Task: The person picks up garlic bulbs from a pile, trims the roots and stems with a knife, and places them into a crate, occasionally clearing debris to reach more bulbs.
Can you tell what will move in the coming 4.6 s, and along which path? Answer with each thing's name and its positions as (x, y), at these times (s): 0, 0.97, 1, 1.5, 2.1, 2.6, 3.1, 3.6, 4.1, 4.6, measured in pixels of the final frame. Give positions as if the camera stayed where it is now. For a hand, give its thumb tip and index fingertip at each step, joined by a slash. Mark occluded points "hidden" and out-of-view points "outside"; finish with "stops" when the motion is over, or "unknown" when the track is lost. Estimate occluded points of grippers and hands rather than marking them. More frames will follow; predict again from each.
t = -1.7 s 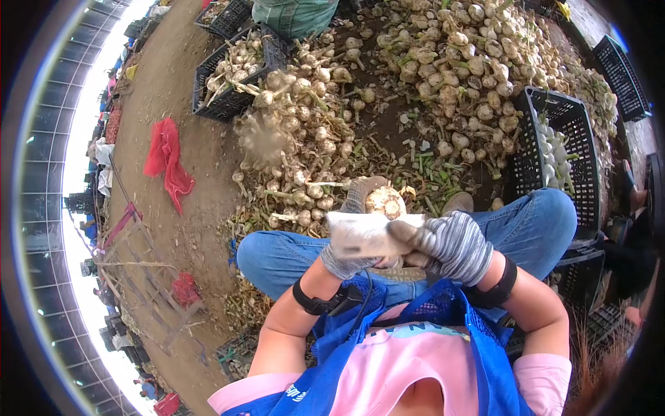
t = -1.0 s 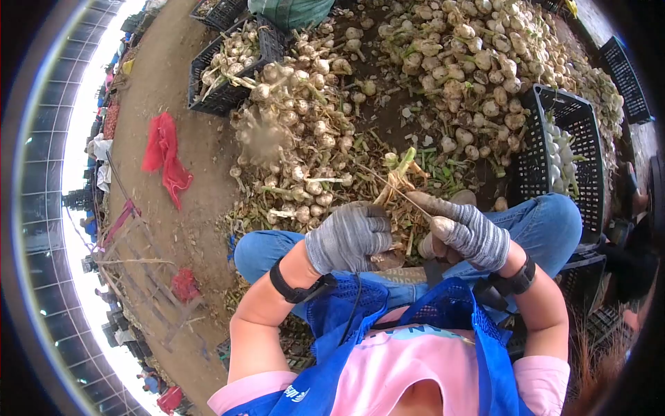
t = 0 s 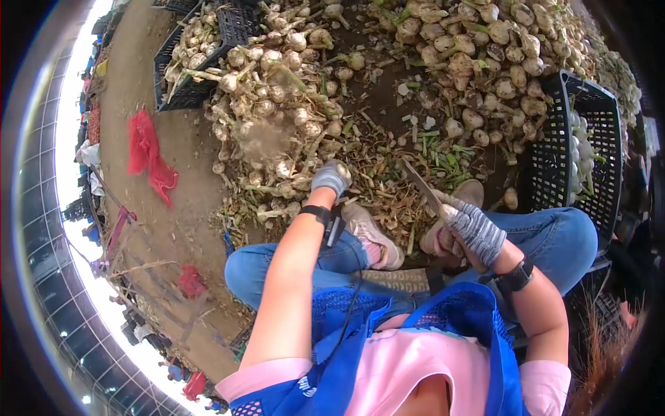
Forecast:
broad-bladed knife: (426, 191) (456, 210) (454, 213) (389, 248) (411, 157) (404, 162) (407, 155) (415, 115) (414, 117) (403, 91)
garlic bulb with thin stem: (342, 172) (378, 280) (378, 276) (367, 252) (375, 163) (388, 171) (364, 131) hidden hidden hidden
left hand: (346, 179)/(334, 166) (397, 326)/(392, 288) (397, 326)/(392, 282) (399, 295)/(395, 282) (384, 172)/(381, 167) (395, 173)/(386, 170) (363, 116)/(365, 119) (350, 67)/(345, 53) (349, 71)/(345, 61) (383, 34)/(367, 13)
right hand: (443, 207)/(432, 195) (466, 253)/(471, 216) (468, 251)/(474, 214) (427, 287)/(413, 255) (425, 174)/(420, 160) (413, 170)/(416, 167) (421, 170)/(421, 165) (422, 130)/(425, 125) (424, 135)/(420, 118) (407, 111)/(410, 91)

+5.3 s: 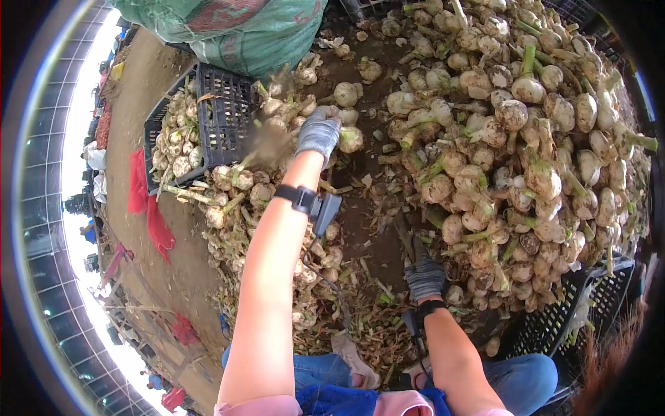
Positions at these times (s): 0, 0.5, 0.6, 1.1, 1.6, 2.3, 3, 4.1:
broad-bladed knife: (406, 239) (406, 241) (405, 242) (407, 238) (407, 242) (408, 239) (391, 255) hidden
greenish garlic bulb: (350, 139) (374, 130) hidden hidden hidden hidden hidden hidden
garlic bulb: (348, 116) (375, 109) hidden hidden hidden hidden hidden hidden
garlic bulb: (370, 71) (370, 71) (370, 71) (377, 42) hidden hidden hidden hidden
left hand: (336, 123)/(331, 110) (358, 110)/(348, 92) (366, 84)/(346, 65) (391, 54)/(371, 36) (327, 61)/(320, 61) (357, 154)/(342, 130) (361, 272)/(360, 260) outside/(284, 409)
right hand: (406, 264)/(419, 241) (407, 262)/(418, 239) (406, 262)/(418, 237) (406, 259)/(418, 235) (408, 262)/(419, 238) (407, 264)/(421, 240) (396, 283)/(401, 257) (323, 360)/(326, 350)

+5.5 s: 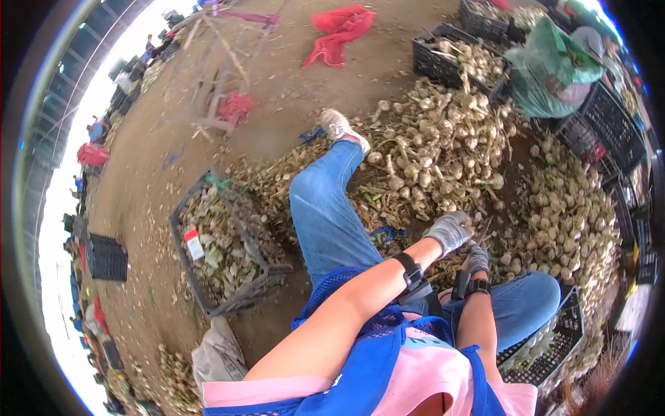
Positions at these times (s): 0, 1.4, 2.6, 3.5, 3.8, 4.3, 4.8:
broad-bladed knife: hidden (499, 205) (473, 199) (443, 230) (435, 236) (439, 246) (485, 225)
garlic bulb with dry stem: (464, 224) (472, 215) (453, 223) (457, 214) (458, 220) (455, 228) (442, 233)
left hand: (471, 231)/(464, 231) (471, 234)/(476, 201) (457, 250)/(456, 208) (462, 239)/(456, 202) (458, 264)/(461, 206) (460, 262)/(460, 213) (448, 253)/(456, 233)
right hand: (473, 240)/(470, 239) (488, 218)/(497, 207) (461, 232)/(475, 207) (461, 257)/(456, 226) (455, 263)/(449, 232) (454, 269)/(453, 241) (493, 254)/(491, 236)

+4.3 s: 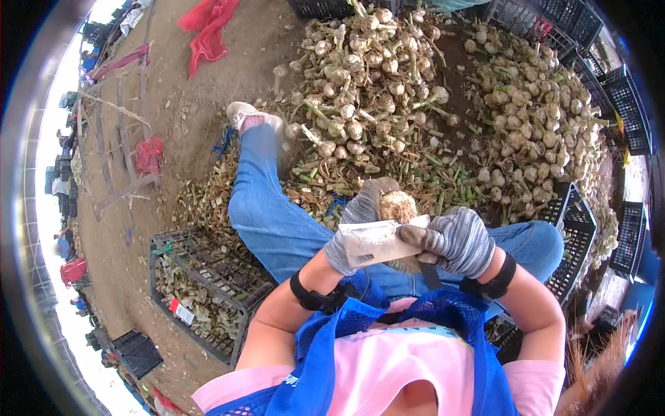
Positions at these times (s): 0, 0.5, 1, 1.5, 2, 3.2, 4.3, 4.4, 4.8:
broad-bladed knife: (382, 241) (439, 183) (447, 197) (428, 182) (433, 176) (389, 224) (434, 190) (429, 189) (412, 184)
garlic bulb with dry stem: (397, 207) (378, 228) (328, 181) hidden hidden hidden hidden hidden hidden
large garlic bulb: hidden hidden hidden (333, 133) (338, 121) (406, 189) (362, 153) (443, 110) hidden
left hand: (420, 247)/(396, 185) (397, 250)/(397, 222) (347, 174)/(339, 172) (375, 125)/(373, 116) (342, 140)/(329, 115) (418, 233)/(411, 173) (377, 143)/(373, 142) (429, 141)/(424, 117) (307, 120)/(304, 115)
right hand: (415, 259)/(398, 231) (461, 222)/(452, 191) (455, 211)/(449, 198) (438, 198)/(433, 188) (438, 189)/(434, 178) (421, 244)/(403, 217) (443, 203)/(437, 194) (433, 203)/(427, 194) (422, 195)/(418, 192)

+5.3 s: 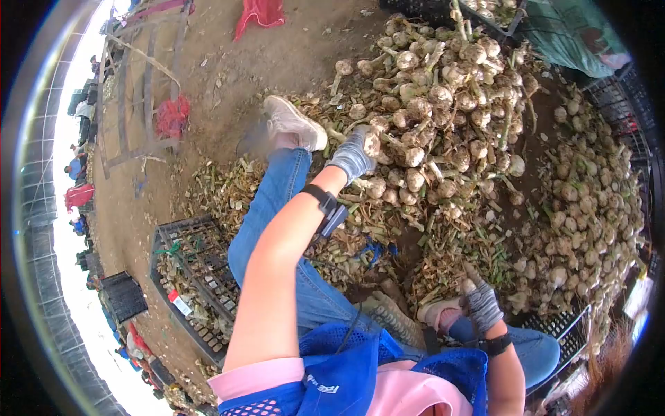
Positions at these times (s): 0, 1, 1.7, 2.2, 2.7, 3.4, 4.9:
broad-bladed knife: (461, 266) (411, 387) (459, 353) (459, 302) (458, 278) (457, 274) (458, 257)
garlic bulb: (369, 142) (440, 371) (423, 357) (569, 364) hidden hidden hidden
garlic bulb: hidden hidden hidden hidden hidden (362, 110) (446, 30)
left hand: (374, 164)/(368, 134) (433, 379)/(452, 341) (425, 369)/(425, 361) (511, 328)/(528, 285) (394, 126)/(382, 112) (367, 125)/(371, 109) (455, 38)/(444, 18)
right hand: (466, 283)/(465, 267) (438, 394)/(433, 396) (469, 392)/(472, 355) (464, 322)/(462, 304) (459, 293)/(456, 283) (458, 285)/(456, 276) (463, 284)/(465, 265)

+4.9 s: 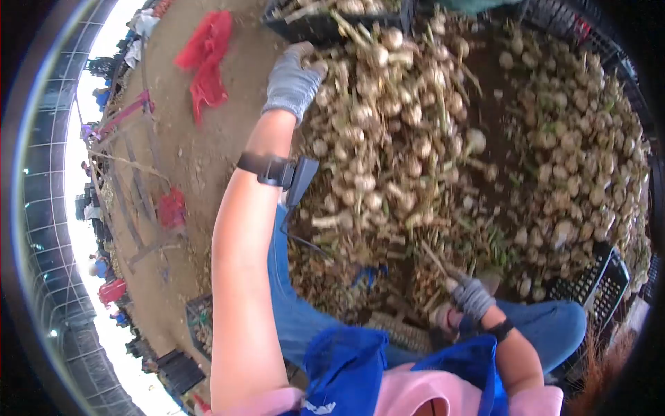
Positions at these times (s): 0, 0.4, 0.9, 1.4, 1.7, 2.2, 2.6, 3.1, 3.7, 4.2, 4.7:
broad-bladed knife: (436, 260) (432, 264) (412, 308) (365, 392) (403, 349) (429, 340) (414, 349) (429, 311) (447, 309) (442, 280) (442, 273)
garlic bulb: hidden (359, 176) (396, 269) (393, 366) (404, 357) (369, 385) (352, 401) (363, 363) (348, 328) hidden hidden
left hand: (323, 68)/(310, 53) (373, 191)/(353, 172) (407, 290)/(400, 257) (410, 388)/(404, 366) (411, 368)/(396, 350) (344, 372)/(368, 355) (302, 378)/(336, 383) (327, 332)/(355, 345) (359, 315)/(356, 316) (386, 207)/(369, 193) (374, 231)/(364, 203)
right hand: (449, 284)/(447, 265) (446, 287)/(444, 270) (435, 340)/(433, 311) (400, 398)/(379, 399) (440, 354)/(437, 341) (440, 376)/(439, 341) (426, 371)/(419, 341) (443, 350)/(434, 312) (454, 318)/(446, 306) (453, 302)/(449, 289) (453, 306)/(453, 282)

